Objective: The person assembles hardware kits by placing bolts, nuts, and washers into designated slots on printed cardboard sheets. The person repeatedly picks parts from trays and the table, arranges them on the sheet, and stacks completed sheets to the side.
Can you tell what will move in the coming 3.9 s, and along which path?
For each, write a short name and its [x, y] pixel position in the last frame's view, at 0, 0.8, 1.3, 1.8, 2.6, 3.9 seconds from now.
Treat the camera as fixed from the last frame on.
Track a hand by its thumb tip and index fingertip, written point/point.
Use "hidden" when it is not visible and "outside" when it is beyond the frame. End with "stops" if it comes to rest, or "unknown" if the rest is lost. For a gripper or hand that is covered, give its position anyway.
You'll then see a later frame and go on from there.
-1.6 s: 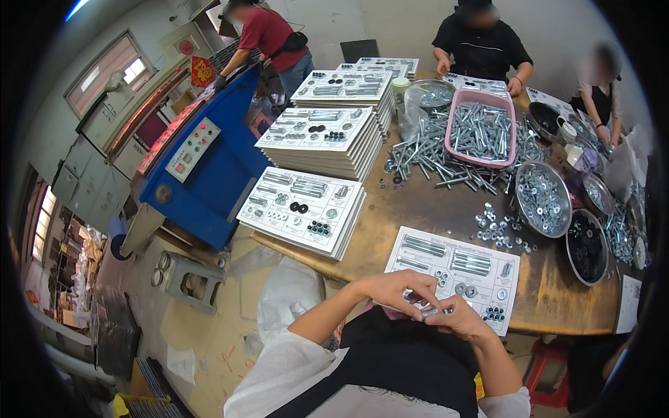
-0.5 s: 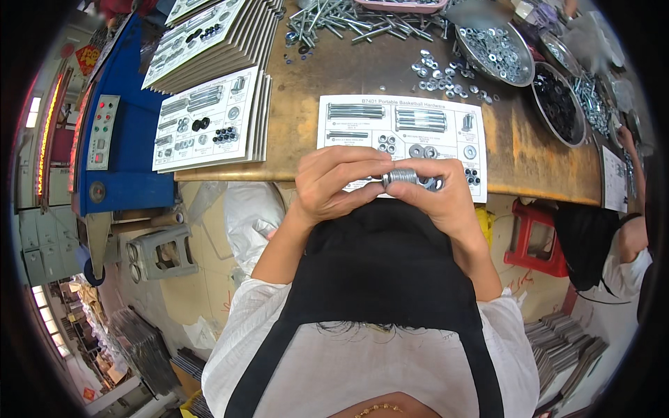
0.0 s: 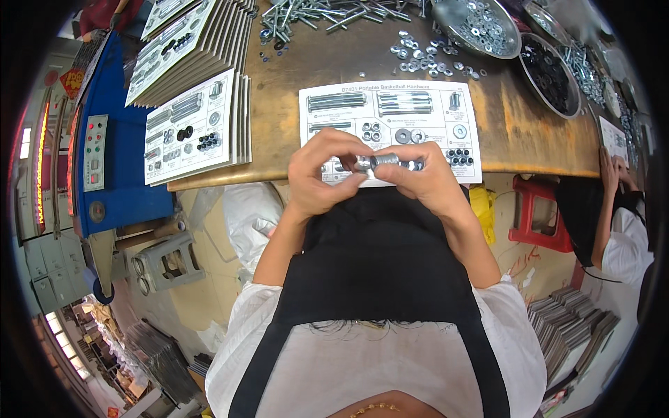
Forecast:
handful of silver washers: [388, 163] [429, 143] [409, 163] [416, 156] [426, 150] [429, 143]
left hand: [360, 170]/[361, 147] [387, 153]/[389, 141] [385, 167]/[385, 148] [371, 165]/[372, 140] [382, 158]/[381, 139] [369, 163]/[371, 152]
right hand: [377, 169]/[369, 162] [416, 147]/[405, 142] [388, 173]/[384, 157] [396, 163]/[387, 157] [406, 156]/[398, 147] [407, 144]/[397, 145]

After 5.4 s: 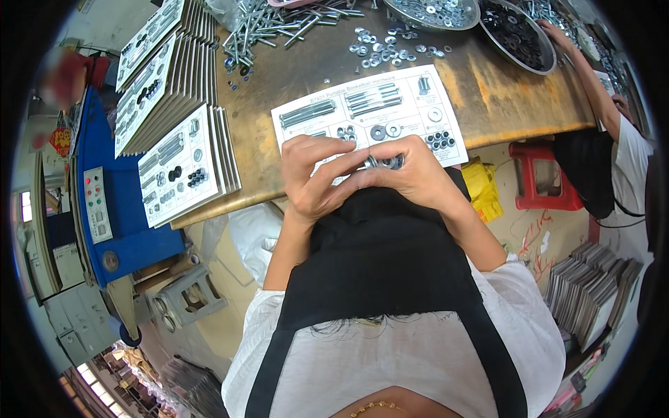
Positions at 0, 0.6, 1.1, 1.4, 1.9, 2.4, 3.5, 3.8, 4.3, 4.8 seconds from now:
printed cardboard hardware sheet: [368, 126] [368, 126] [368, 126] [368, 126] [368, 126] [368, 126] [364, 134] [362, 132] [331, 135] [207, 157]
handful of silver washers: [383, 162] [381, 149] [379, 158] [371, 162] [402, 141] [404, 146] hidden hidden hidden hidden
left hand: [367, 173]/[359, 154] [358, 152]/[363, 132] [364, 156]/[375, 142] [353, 163]/[360, 146] [335, 163]/[333, 151] [344, 169]/[343, 156] [287, 171]/[291, 172] [296, 176]/[295, 171] [263, 189]/[261, 179] [164, 199]/[166, 191]
right hand: [357, 177]/[354, 167] [388, 110]/[355, 122] [385, 119]/[358, 126] [373, 124]/[344, 133] [391, 114]/[381, 119] [392, 119]/[384, 120] [449, 89]/[450, 94] [447, 91]/[457, 101] [439, 70]/[446, 77] [274, 83]/[276, 91]

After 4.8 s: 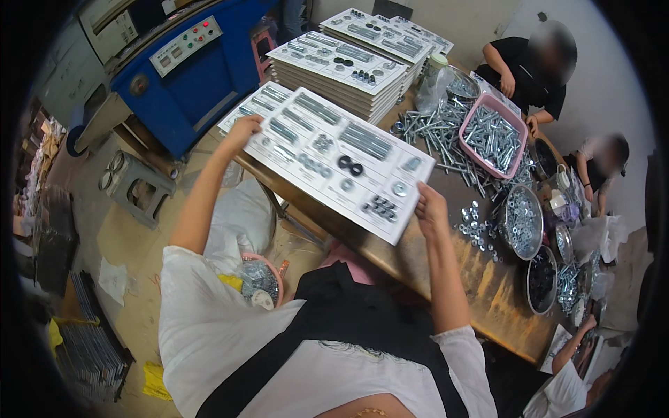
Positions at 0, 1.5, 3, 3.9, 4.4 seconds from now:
printed cardboard hardware sheet: [340, 162] [299, 127] stops
printed cardboard hardware sheet: [557, 349] [557, 349] [557, 349] [508, 325] [505, 329]
left hand: [259, 129]/[266, 127] [305, 195]/[312, 191] [357, 226]/[362, 225] [351, 215]/[354, 213] [378, 237]/[382, 232]
right hand: [420, 182]/[416, 187] [468, 261]/[472, 251] [474, 281]/[475, 285] [512, 359]/[503, 360] [505, 354]/[497, 359]

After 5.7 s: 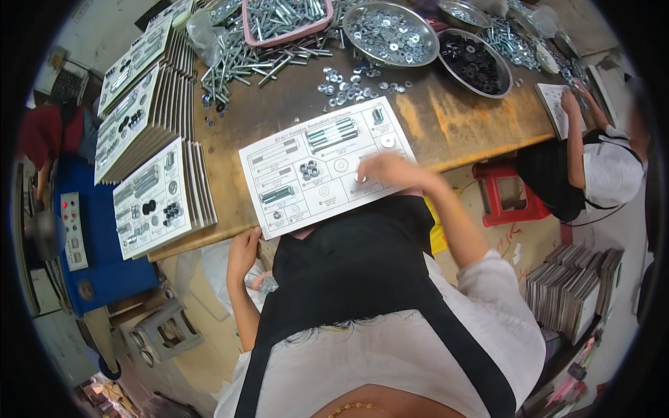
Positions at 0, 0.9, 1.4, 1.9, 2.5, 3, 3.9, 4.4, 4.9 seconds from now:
handful of silver washers: hidden hidden [403, 42] [410, 43] [416, 38] [351, 122] [319, 172] [322, 177] [325, 233]
left hand: [257, 228]/[262, 238] [249, 219]/[248, 221] [251, 225]/[249, 225] [251, 233]/[249, 232] [252, 228]/[251, 227] [282, 203]/[280, 199] [309, 174]/[291, 166] [302, 181]/[295, 167] [318, 251]/[329, 232]
right hand: [366, 165]/[364, 173] [366, 47]/[378, 51] [395, 27]/[389, 37] [406, 29]/[394, 23] [423, 25]/[426, 27] [349, 97]/[331, 87] [309, 145]/[284, 142] [315, 152]/[296, 154] [326, 248]/[326, 248]

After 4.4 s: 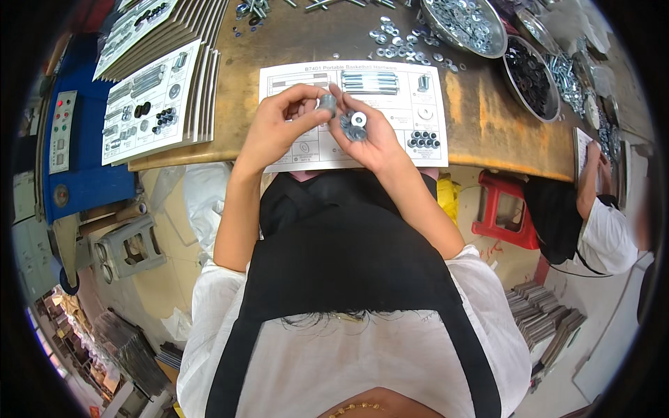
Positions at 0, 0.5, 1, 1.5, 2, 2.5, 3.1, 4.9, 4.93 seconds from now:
handful of silver washers: [350, 122] [336, 185] [360, 177] [357, 172] [353, 160] [333, 195] [353, 176] stops
left hand: [328, 118]/[324, 101] [322, 203]/[342, 185] [336, 184]/[335, 168] [335, 176]/[337, 155] [335, 166]/[340, 145] [347, 145]/[348, 134] [346, 142]/[344, 132] [332, 143]/[334, 130] [325, 142]/[327, 129]
right hand: [350, 93]/[328, 88] [333, 201]/[331, 202] [344, 195]/[336, 171] [338, 187]/[331, 166] [337, 174]/[332, 161] [324, 214]/[317, 202] [339, 194]/[332, 182] [330, 192]/[326, 182] [332, 188]/[328, 177]

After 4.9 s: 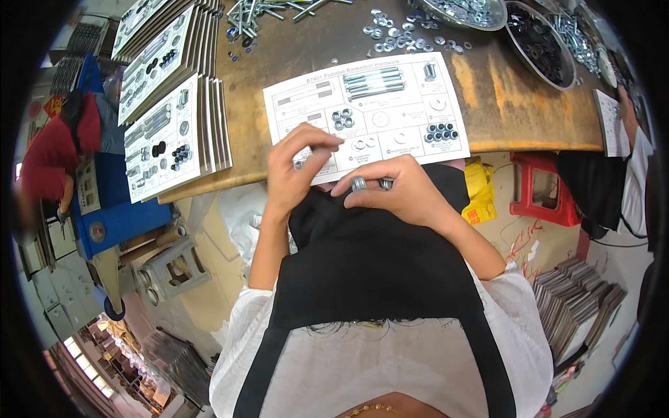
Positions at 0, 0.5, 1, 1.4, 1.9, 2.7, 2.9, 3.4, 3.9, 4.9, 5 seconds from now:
handful of silver washers: [364, 185] [356, 184] [358, 206] [366, 206] [379, 156] [381, 151] [377, 150] [348, 157] [370, 185] [365, 189] [372, 190]
left hand: [335, 157]/[335, 143] [352, 190]/[342, 173] [341, 159]/[340, 144] [348, 156]/[347, 141] [348, 170]/[348, 167] [383, 173]/[374, 155] [376, 166]/[365, 152] [340, 167]/[335, 150] [356, 200]/[358, 180] [355, 201]/[350, 176] [340, 196]/[330, 167]
right hand: [346, 205]/[342, 193] [341, 200]/[338, 187] [339, 235]/[328, 225] [338, 228]/[346, 232] [372, 127]/[335, 117] [382, 116]/[346, 102] [374, 118]/[339, 105] [363, 140]/[338, 143] [367, 200]/[359, 188] [358, 203]/[351, 188] [359, 209]/[350, 196]

